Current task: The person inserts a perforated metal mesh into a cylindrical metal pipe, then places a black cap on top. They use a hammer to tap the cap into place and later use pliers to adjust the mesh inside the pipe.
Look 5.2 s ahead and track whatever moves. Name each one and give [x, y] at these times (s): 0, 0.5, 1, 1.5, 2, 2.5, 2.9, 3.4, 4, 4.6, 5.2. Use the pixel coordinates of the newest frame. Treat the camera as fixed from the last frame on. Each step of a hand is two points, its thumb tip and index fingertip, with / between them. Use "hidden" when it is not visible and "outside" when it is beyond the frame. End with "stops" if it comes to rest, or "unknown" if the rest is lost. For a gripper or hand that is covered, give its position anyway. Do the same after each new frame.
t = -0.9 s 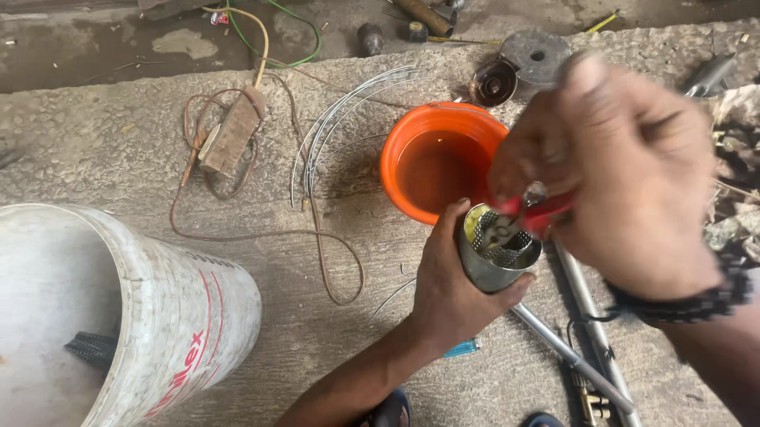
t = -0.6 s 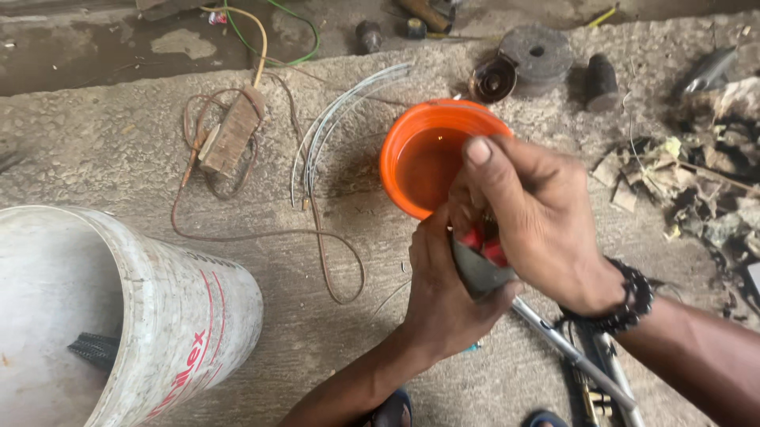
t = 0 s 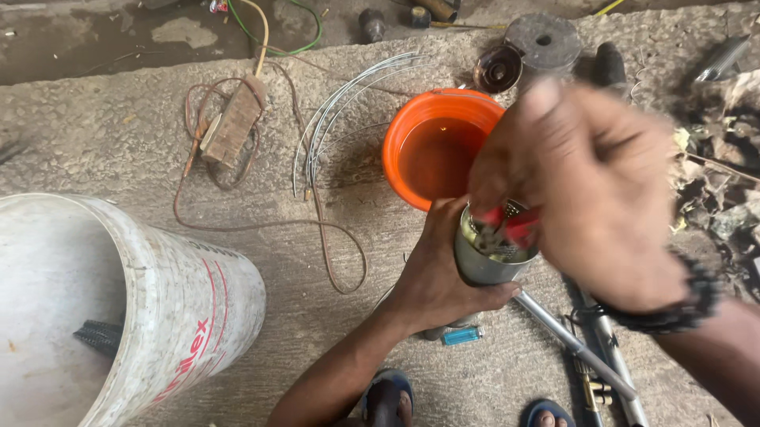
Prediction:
red-handled pliers: [503, 223] [482, 244] [511, 220] [506, 246] [523, 241] [533, 234] [542, 257] [566, 237] [547, 201] [670, 204] [639, 179]
cylindrical metal pipe: [488, 256] [480, 262] [495, 258] [491, 263] [500, 264] [504, 268] [506, 270] [506, 269] [517, 261] [505, 263] [512, 264]
perforated metal mesh tube: [501, 235] [504, 236] [506, 237] hidden hidden hidden [519, 242] [514, 246] [527, 241] [514, 237] [521, 241]
left hand: [509, 296]/[475, 209] [522, 284]/[467, 220] [509, 292]/[476, 206] [522, 299]/[480, 216] [541, 294]/[498, 218] [542, 293]/[500, 212] [542, 310]/[495, 233] [551, 296]/[479, 215] [554, 299]/[476, 221] [539, 295]/[477, 216] [524, 308]/[507, 219]
right hand: [526, 105]/[514, 183] [482, 134]/[475, 202] [548, 91]/[532, 172] [497, 132]/[506, 206] [507, 119]/[503, 208] [508, 111]/[514, 184] [534, 142]/[519, 209] [617, 84]/[579, 178] [568, 74]/[533, 156] outside/[733, 119] [687, 38]/[731, 55]

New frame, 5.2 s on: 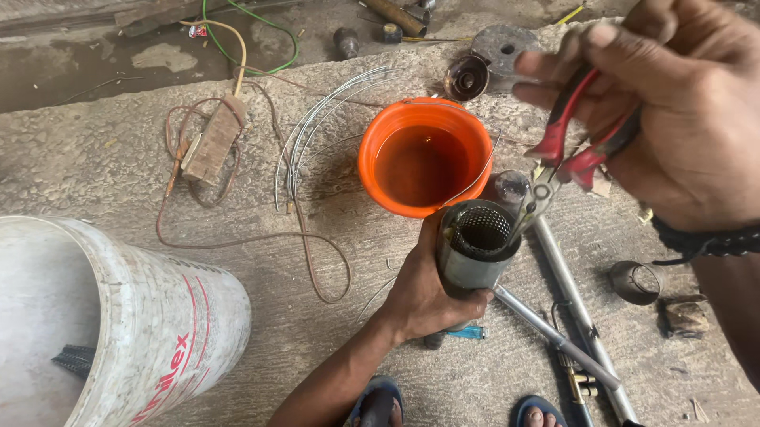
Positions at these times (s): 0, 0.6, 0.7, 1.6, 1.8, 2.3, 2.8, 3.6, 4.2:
red-handled pliers: [566, 160] [557, 158] [553, 164] [516, 201] [510, 197] [513, 197] [510, 204] [514, 196] [516, 186]
perforated metal mesh tube: [482, 230] [479, 225] [481, 229] [475, 225] [473, 218] [475, 210] [471, 215] [466, 219] [475, 208]
left hand: [488, 293]/[469, 211] [483, 289]/[465, 206] [485, 292]/[467, 207] [489, 294]/[466, 197] [501, 284]/[460, 179] [508, 263]/[474, 191] [504, 261]/[465, 193] [498, 278]/[463, 200] [507, 262]/[462, 191]
right hand: [590, 33]/[625, 45] [588, 40]/[641, 58] [586, 40]/[641, 57] [534, 131]/[539, 108] [527, 135]/[512, 119] [533, 83]/[538, 141] [516, 77]/[514, 140] [523, 81]/[541, 138] [517, 48]/[530, 117]

